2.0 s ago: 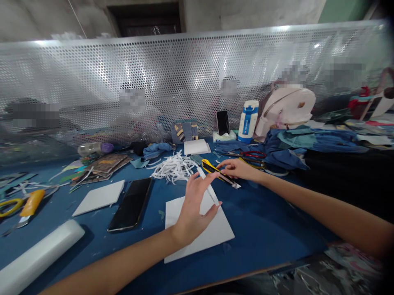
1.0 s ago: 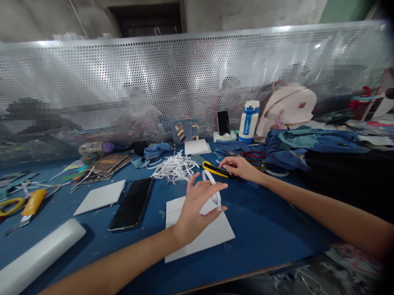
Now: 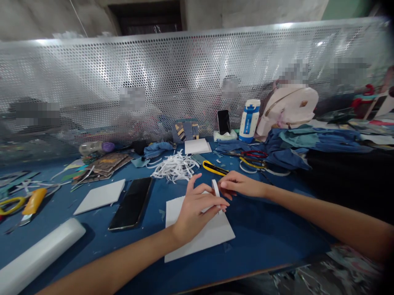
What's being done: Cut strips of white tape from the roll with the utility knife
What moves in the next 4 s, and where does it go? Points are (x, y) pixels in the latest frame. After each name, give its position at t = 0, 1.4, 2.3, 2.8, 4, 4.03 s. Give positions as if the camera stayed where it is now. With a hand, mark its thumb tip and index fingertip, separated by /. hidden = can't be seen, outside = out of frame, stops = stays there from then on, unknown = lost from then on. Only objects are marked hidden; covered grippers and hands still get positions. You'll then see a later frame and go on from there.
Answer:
white tape roll: (216, 190) (215, 162) (225, 159) (227, 158) (223, 163) (221, 168)
left hand: (223, 202)/(230, 208) (227, 204)/(222, 189) (209, 186)/(213, 183) (211, 185)/(214, 181) (212, 200)/(221, 204) (212, 204)/(223, 209)
right hand: (220, 185)/(224, 200) (217, 175)/(213, 178) (224, 160)/(221, 167) (221, 164)/(218, 164) (226, 175)/(224, 171) (225, 183)/(222, 177)

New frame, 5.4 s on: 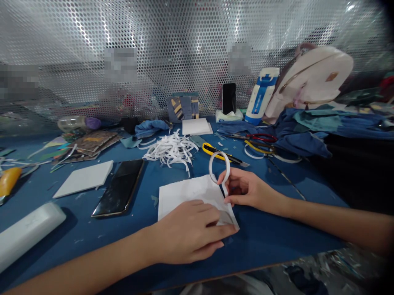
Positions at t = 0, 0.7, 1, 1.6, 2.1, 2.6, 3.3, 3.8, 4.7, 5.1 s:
white tape roll: (219, 168) (215, 170) (213, 172) (212, 172) (212, 170) (217, 170) (216, 169) (215, 170) (211, 173) (211, 173)
left hand: (222, 245)/(237, 232) (222, 246)/(238, 231) (222, 246)/(238, 231) (222, 245)/(238, 232) (220, 230)/(231, 229) (224, 207)/(227, 207) (232, 238)/(230, 248) (233, 253)/(231, 223) (232, 247)/(237, 227) (232, 249)/(239, 228)
right hand: (224, 204)/(220, 186) (222, 204)/(217, 190) (222, 200)/(220, 192) stops

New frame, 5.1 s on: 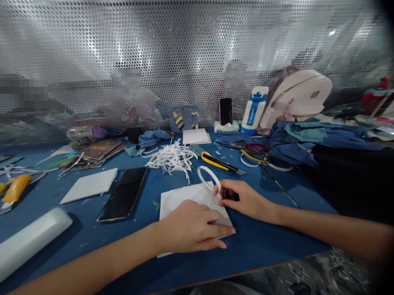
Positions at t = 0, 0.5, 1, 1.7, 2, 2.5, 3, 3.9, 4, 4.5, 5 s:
white tape roll: (209, 179) (209, 179) (213, 174) (212, 175) (211, 176) (214, 171) (210, 167) (208, 166) stops
left hand: (227, 249)/(234, 231) (222, 230)/(226, 220) (221, 239)/(228, 230) (220, 237)/(228, 230) (220, 237)/(227, 230) (212, 207)/(216, 198) (211, 207)/(217, 199) (209, 203)/(215, 191) (208, 202)/(215, 191) (208, 194)/(214, 190) (209, 181)/(219, 173)
right hand: (219, 203)/(216, 198) (219, 203)/(216, 198) (217, 191)/(214, 191) (216, 189)/(214, 192) (216, 189)/(214, 192) (215, 187)/(216, 187) (213, 181)/(211, 181) (212, 179)/(210, 180) (211, 179)/(210, 179) (213, 179)/(212, 180) (218, 165)/(216, 163)

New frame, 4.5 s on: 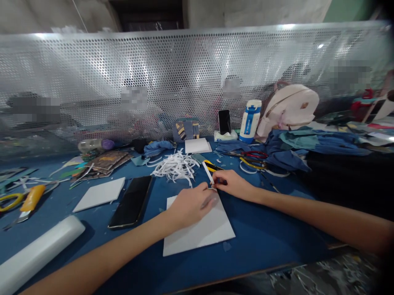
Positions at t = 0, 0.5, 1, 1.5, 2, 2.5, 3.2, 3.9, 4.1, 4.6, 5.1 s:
yellow and black utility knife: (217, 169) (219, 170) (226, 160) (232, 162) (242, 168) (244, 173) (249, 178) (254, 183) stops
left hand: (211, 199)/(216, 196) (211, 187)/(220, 179) (208, 183)/(215, 185) (207, 183)/(214, 182) (207, 187)/(218, 176) (209, 184)/(215, 171) (210, 184)/(214, 169) stops
right hand: (215, 185)/(214, 186) (219, 172)/(218, 170) (222, 161)/(227, 167) (225, 171)/(224, 167) (225, 178)/(233, 174) (228, 186)/(224, 183) (227, 187)/(222, 186) (228, 192)/(222, 190) (228, 193)/(221, 190) (230, 189)/(223, 187) (230, 193)/(221, 189)

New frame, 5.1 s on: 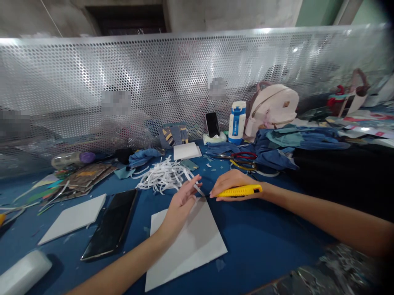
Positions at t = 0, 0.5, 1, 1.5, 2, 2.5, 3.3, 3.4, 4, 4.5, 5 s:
white tape roll: (194, 182) (195, 183) (194, 182) (193, 181) (192, 180) (194, 166) (198, 181) stops
yellow and black utility knife: (238, 192) (239, 189) (237, 183) (239, 182) (240, 185) (241, 195) (237, 192) (238, 191) (236, 195) (233, 199) (232, 200)
left hand: (199, 193)/(201, 176) (200, 194)/(202, 177) (200, 194)/(202, 176) (199, 195)/(202, 176) (199, 193)/(201, 175) (197, 188)/(206, 174) (196, 195)/(206, 192) (200, 197)/(208, 196) (198, 198)/(204, 200) (197, 194)/(201, 197) (197, 192)/(203, 190)
right hand: (220, 203)/(210, 199) (222, 202)/(212, 199) (219, 197)/(212, 194) (220, 196)/(213, 194) (221, 198)/(214, 196) (217, 195)/(211, 192) (216, 190)/(213, 189) (217, 189)/(213, 189) (217, 190)/(212, 189) (218, 190)/(212, 191) (217, 193)/(211, 193)

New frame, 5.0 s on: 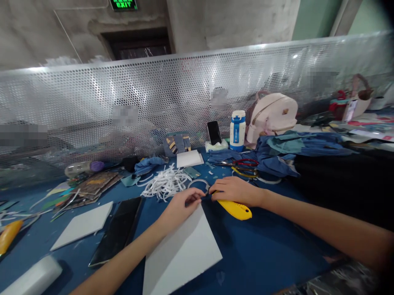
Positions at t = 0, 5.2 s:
large white square board: (181, 251) (166, 229)
left hand: (199, 200)/(205, 198) (169, 206)/(169, 183)
right hand: (219, 201)/(213, 201) (230, 202)/(220, 204)

